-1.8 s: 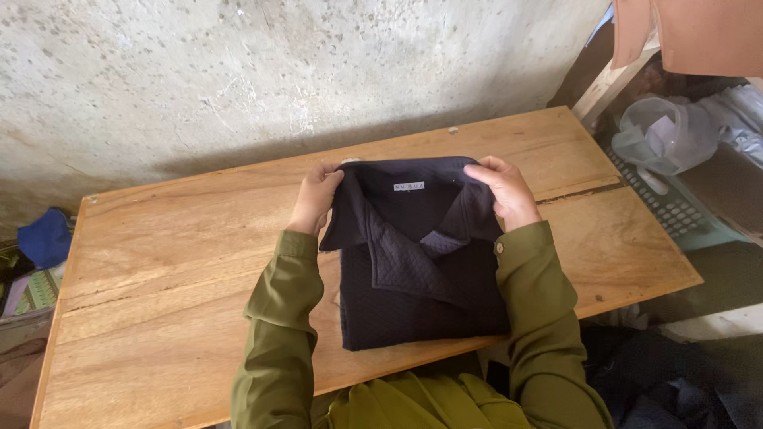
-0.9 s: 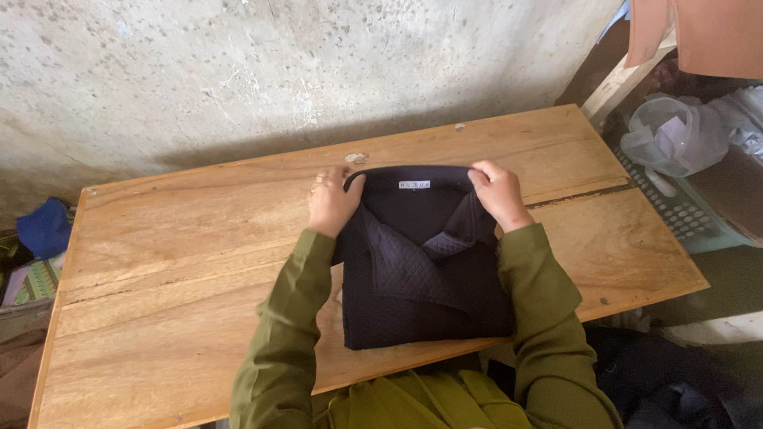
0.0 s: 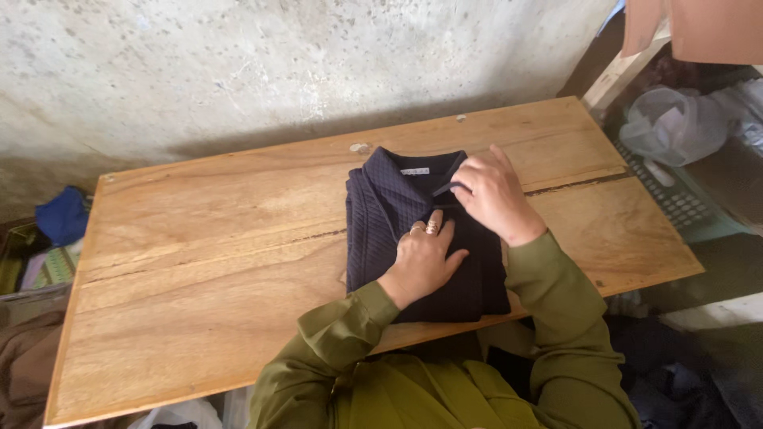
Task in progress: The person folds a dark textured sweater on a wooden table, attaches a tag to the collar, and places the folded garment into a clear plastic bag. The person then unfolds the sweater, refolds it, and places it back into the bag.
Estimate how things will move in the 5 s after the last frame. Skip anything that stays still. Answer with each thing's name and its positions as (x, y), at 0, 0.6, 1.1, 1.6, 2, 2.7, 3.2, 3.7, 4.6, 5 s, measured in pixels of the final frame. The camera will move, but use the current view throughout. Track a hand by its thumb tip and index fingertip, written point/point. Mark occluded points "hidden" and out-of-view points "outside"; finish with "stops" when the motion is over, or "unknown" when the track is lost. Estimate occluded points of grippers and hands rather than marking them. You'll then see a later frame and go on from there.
dark textured sweater: (424, 241) (416, 250) (412, 252) (380, 278) (358, 297) (365, 294) stops
black hang tag with string: hidden hidden hidden hidden hidden hidden hidden hidden outside (237, 308)
left hand: (459, 254)/(446, 222) (411, 188)/(389, 160) (361, 353)/(362, 313) (186, 420)/(183, 421) outside outside (157, 426)/(155, 428) outside/(207, 415) (123, 413)/(133, 390) (256, 314)/(269, 288)
right hand: (456, 189)/(459, 185) (420, 182)/(442, 152) (426, 189)/(448, 160) (399, 218)/(417, 182) (372, 236)/(386, 199) (375, 235)/(388, 199) (369, 238)/(372, 203) (344, 304)/(336, 272) (343, 316)/(330, 294) (249, 363)/(238, 343)

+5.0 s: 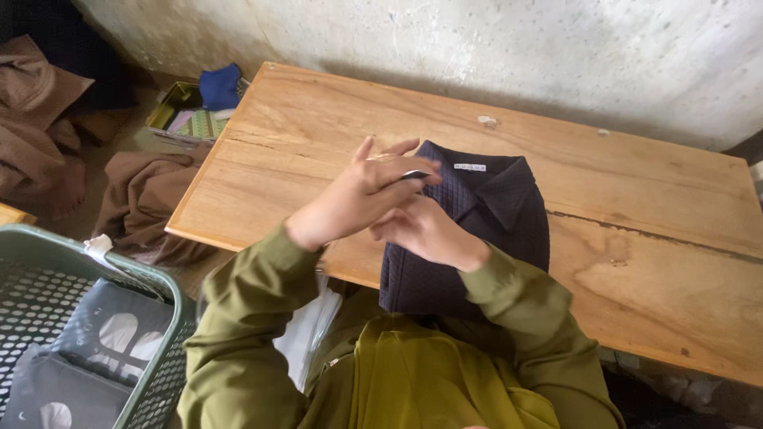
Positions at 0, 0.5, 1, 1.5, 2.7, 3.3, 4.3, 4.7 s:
black hang tag with string: (414, 176) (516, 83) (539, 172) (511, 171) stops
black hang tag with string: hidden (379, 268) (389, 264) (426, 222) (538, 226) (666, 218) hidden hidden
black hang tag with string: hidden (362, 269) (370, 257) (380, 242) (309, 289) stops
left hand: (415, 193)/(433, 178) (393, 248)/(402, 243) (418, 225)/(420, 219) (436, 193)/(442, 198) (365, 182)/(365, 179) (228, 262)/(228, 259) (278, 269)/(288, 260) (249, 248)/(232, 246)
right hand: (378, 234)/(374, 217) (491, 105)/(474, 108) (537, 192)/(554, 179) (468, 199)/(456, 192) (709, 138)/(682, 142) (755, 91)/(721, 108) (504, 219)/(501, 215) (589, 209)/(586, 206)

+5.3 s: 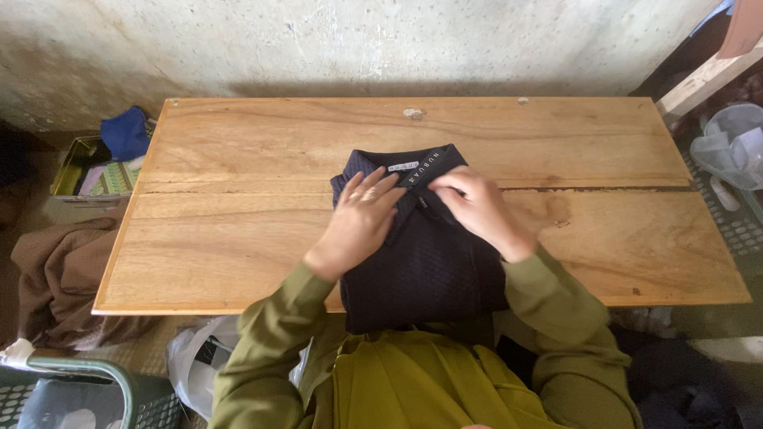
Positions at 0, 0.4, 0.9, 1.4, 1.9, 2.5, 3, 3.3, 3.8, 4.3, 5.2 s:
dark textured sweater: (420, 244) (412, 234) (418, 229) (414, 225) (412, 218) (412, 220) (411, 215) stops
black hang tag with string: (424, 167) (417, 171) (460, 123) (468, 131) (466, 130) (465, 133) (464, 128) stops
left hand: (392, 214)/(399, 192) (400, 212)/(401, 193) (401, 168)/(401, 158) (395, 157)/(395, 153) stops
right hand: (436, 190)/(431, 187) (425, 163)/(424, 166) (489, 95)/(485, 92) (410, 142)/(405, 141) (412, 151)/(409, 148) (415, 149)/(418, 149) (407, 152)/(409, 151) (407, 151)/(408, 152) (404, 151)/(406, 151) (405, 153)/(407, 151) (414, 150)/(415, 153)

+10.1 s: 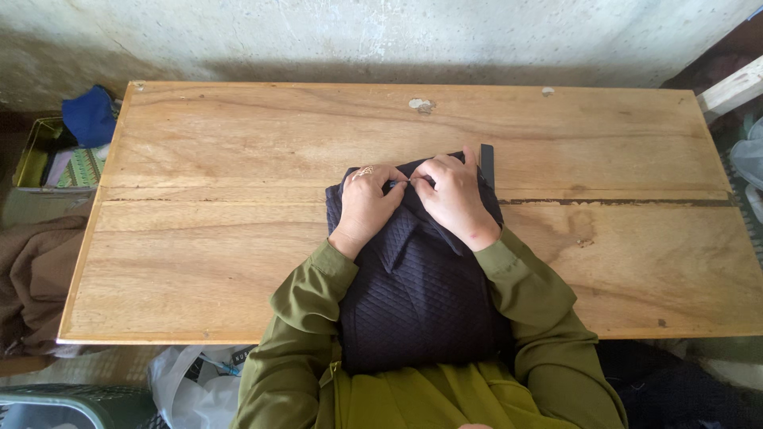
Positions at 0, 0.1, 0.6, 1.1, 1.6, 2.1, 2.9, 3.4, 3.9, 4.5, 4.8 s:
black hang tag with string: (486, 167) (487, 167) (487, 167) (488, 164) (487, 168) (487, 168) (491, 316) stops

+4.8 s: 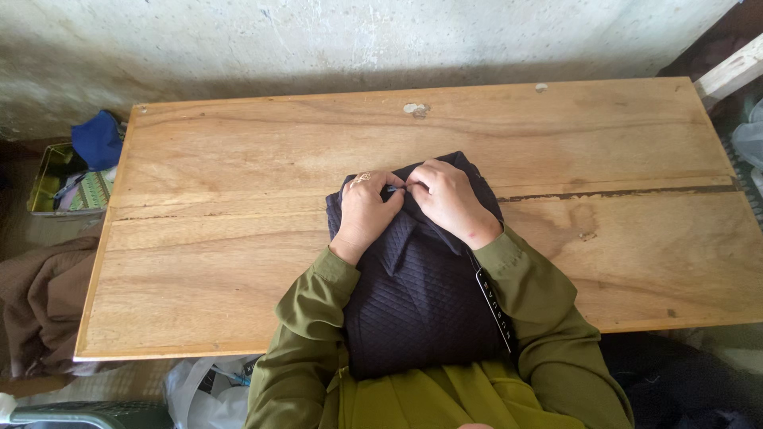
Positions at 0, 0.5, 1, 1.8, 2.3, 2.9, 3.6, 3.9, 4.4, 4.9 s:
black hang tag with string: (496, 310) (496, 309) (495, 310) (487, 286) (467, 232) (472, 232) (472, 236) (471, 237) (471, 239) hidden
left hand: (402, 192)/(398, 185) (401, 193)/(398, 185) (401, 194)/(398, 185) (391, 190)/(390, 186) (398, 189)/(395, 184) (372, 193)/(380, 185) (394, 190)/(393, 185) (397, 191)/(402, 185) (393, 186)/(396, 181) (401, 191)/(402, 190)
right hand: (412, 185)/(412, 183) (418, 184)/(419, 184) (409, 187)/(411, 186) (461, 215)/(461, 218) (420, 180)/(412, 179) (422, 180)/(413, 178) (421, 180)/(412, 178) (418, 177)/(410, 176) (419, 176)/(411, 176) (415, 181)/(408, 180)

